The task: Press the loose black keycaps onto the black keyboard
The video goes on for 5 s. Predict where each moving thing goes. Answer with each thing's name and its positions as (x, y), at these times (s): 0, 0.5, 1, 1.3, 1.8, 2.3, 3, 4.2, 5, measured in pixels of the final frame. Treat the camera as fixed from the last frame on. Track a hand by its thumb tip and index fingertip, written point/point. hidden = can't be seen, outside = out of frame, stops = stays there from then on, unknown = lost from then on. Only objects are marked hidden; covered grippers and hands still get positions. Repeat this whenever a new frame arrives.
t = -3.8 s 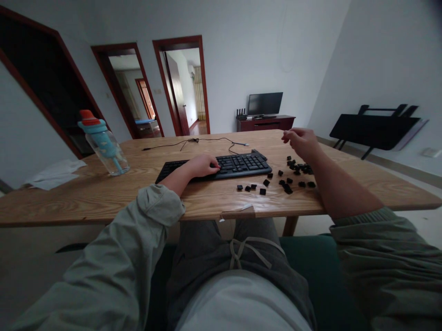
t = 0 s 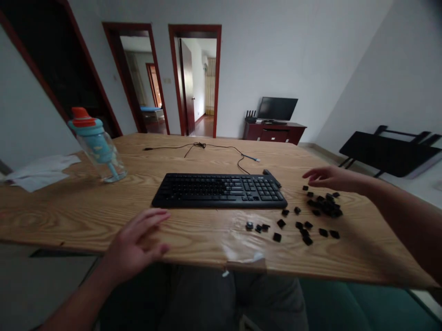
black keycap: (305, 188) (279, 181) (242, 171) (234, 177) (214, 178) (216, 184) hidden hidden hidden
left hand: (167, 242)/(169, 219) (200, 210)/(216, 205) (242, 178)/(246, 170) (233, 180)/(233, 175) (218, 182)/(219, 174) (223, 190)/(222, 188) (227, 185)/(225, 181) (224, 190)/(225, 186) (222, 190)/(225, 188)

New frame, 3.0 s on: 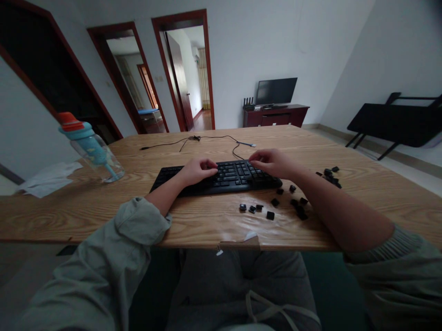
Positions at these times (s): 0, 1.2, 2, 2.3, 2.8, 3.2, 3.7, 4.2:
left hand: (218, 172)/(217, 169) (217, 177)/(218, 174) (216, 178)/(219, 176) (215, 178)/(218, 176) (215, 179)/(217, 180) (216, 179)/(217, 181) (214, 177)/(212, 181) (210, 176)/(218, 176)
right hand: (249, 164)/(248, 164) (243, 168)/(238, 157) (245, 166)/(240, 158) stops

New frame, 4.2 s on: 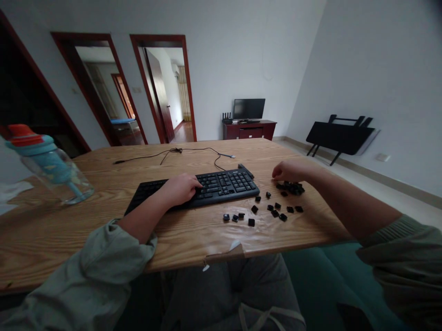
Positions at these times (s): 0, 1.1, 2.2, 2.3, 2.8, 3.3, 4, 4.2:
black keycap: (274, 177) (204, 177) (183, 185) (184, 183) (188, 186) hidden hidden hidden
left hand: (193, 189)/(201, 188) (203, 183)/(209, 175) (190, 187)/(191, 187) (191, 187)/(193, 185) (192, 189)/(194, 188) (190, 185)/(192, 183) (194, 184)/(196, 183) (194, 184)/(196, 183)
right hand: (275, 179)/(273, 180) (212, 180)/(209, 178) (247, 162)/(244, 160) (249, 164)/(246, 162) (251, 168)/(248, 166) (247, 171)/(246, 171) (245, 174)/(243, 173) (245, 174)/(243, 174)

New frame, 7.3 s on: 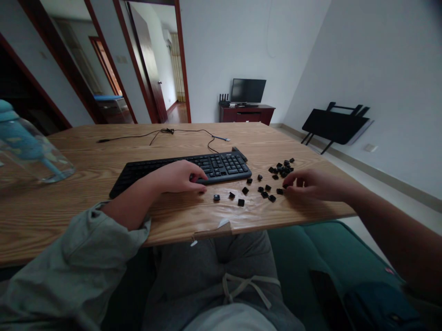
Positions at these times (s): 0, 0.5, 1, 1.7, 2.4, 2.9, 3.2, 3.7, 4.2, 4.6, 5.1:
black keycap: (285, 187) (269, 170) (222, 178) (216, 199) stops
black keycap: (249, 181) (249, 181) (249, 180) (248, 178) (234, 181) (233, 189) stops
black keycap: (260, 177) (260, 177) (260, 177) (260, 177) (260, 177) (260, 177) (255, 175) (248, 189) stops
left hand: (205, 190)/(206, 183) (204, 181)/(207, 178) (219, 184)/(221, 176) (201, 172)/(208, 171) stops
right hand: (287, 190)/(284, 190) (271, 171)/(266, 173) (223, 179)/(225, 187) (251, 183)/(252, 182) (238, 185)/(234, 183) (260, 178)/(255, 176) (256, 181)/(253, 178) (263, 186)/(260, 185) (262, 197)/(256, 196) (261, 200)/(256, 203) (262, 192)/(256, 194)

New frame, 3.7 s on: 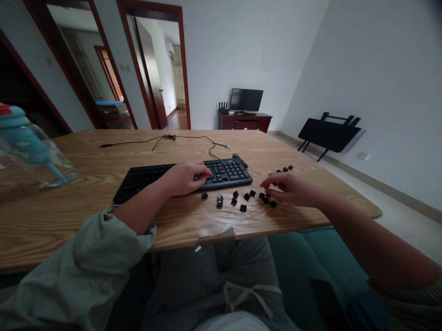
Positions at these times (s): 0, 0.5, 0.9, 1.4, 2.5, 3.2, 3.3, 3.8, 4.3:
black keycap: (262, 195) (257, 198) (257, 200) (257, 199) (204, 161) (184, 169) (183, 169) (184, 168) (208, 161)
left hand: (205, 178)/(210, 178) (205, 178)/(210, 177) (205, 178)/(210, 177) (205, 178)/(210, 178) (207, 165)/(209, 161) (190, 174)/(191, 173) (190, 175)/(191, 174) (190, 173)/(192, 171) (209, 163)/(207, 164)
right hand: (264, 192)/(261, 190) (264, 203)/(257, 201) (263, 205)/(257, 208) (263, 198)/(257, 199) (206, 161)/(207, 162) (220, 161)/(216, 156) (220, 161)/(217, 156) (220, 162)/(216, 158) (211, 167)/(209, 165)

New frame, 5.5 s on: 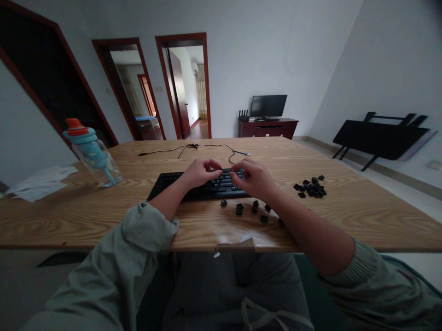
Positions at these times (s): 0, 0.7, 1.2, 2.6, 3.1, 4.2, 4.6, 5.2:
black keycap: (221, 171) (206, 176) (206, 176) hidden hidden hidden hidden hidden
left hand: (222, 174)/(220, 170) (211, 180)/(214, 178) (211, 180)/(212, 180) (202, 183)/(212, 180) (203, 182)/(212, 179) (204, 180)/(211, 177) (198, 171)/(205, 168) (203, 172)/(210, 168)
right hand: (233, 174)/(232, 173) (238, 172)/(237, 175) (239, 173)/(238, 177) (330, 193)/(324, 188) (323, 200)/(322, 202) (318, 188)/(317, 191) unknown

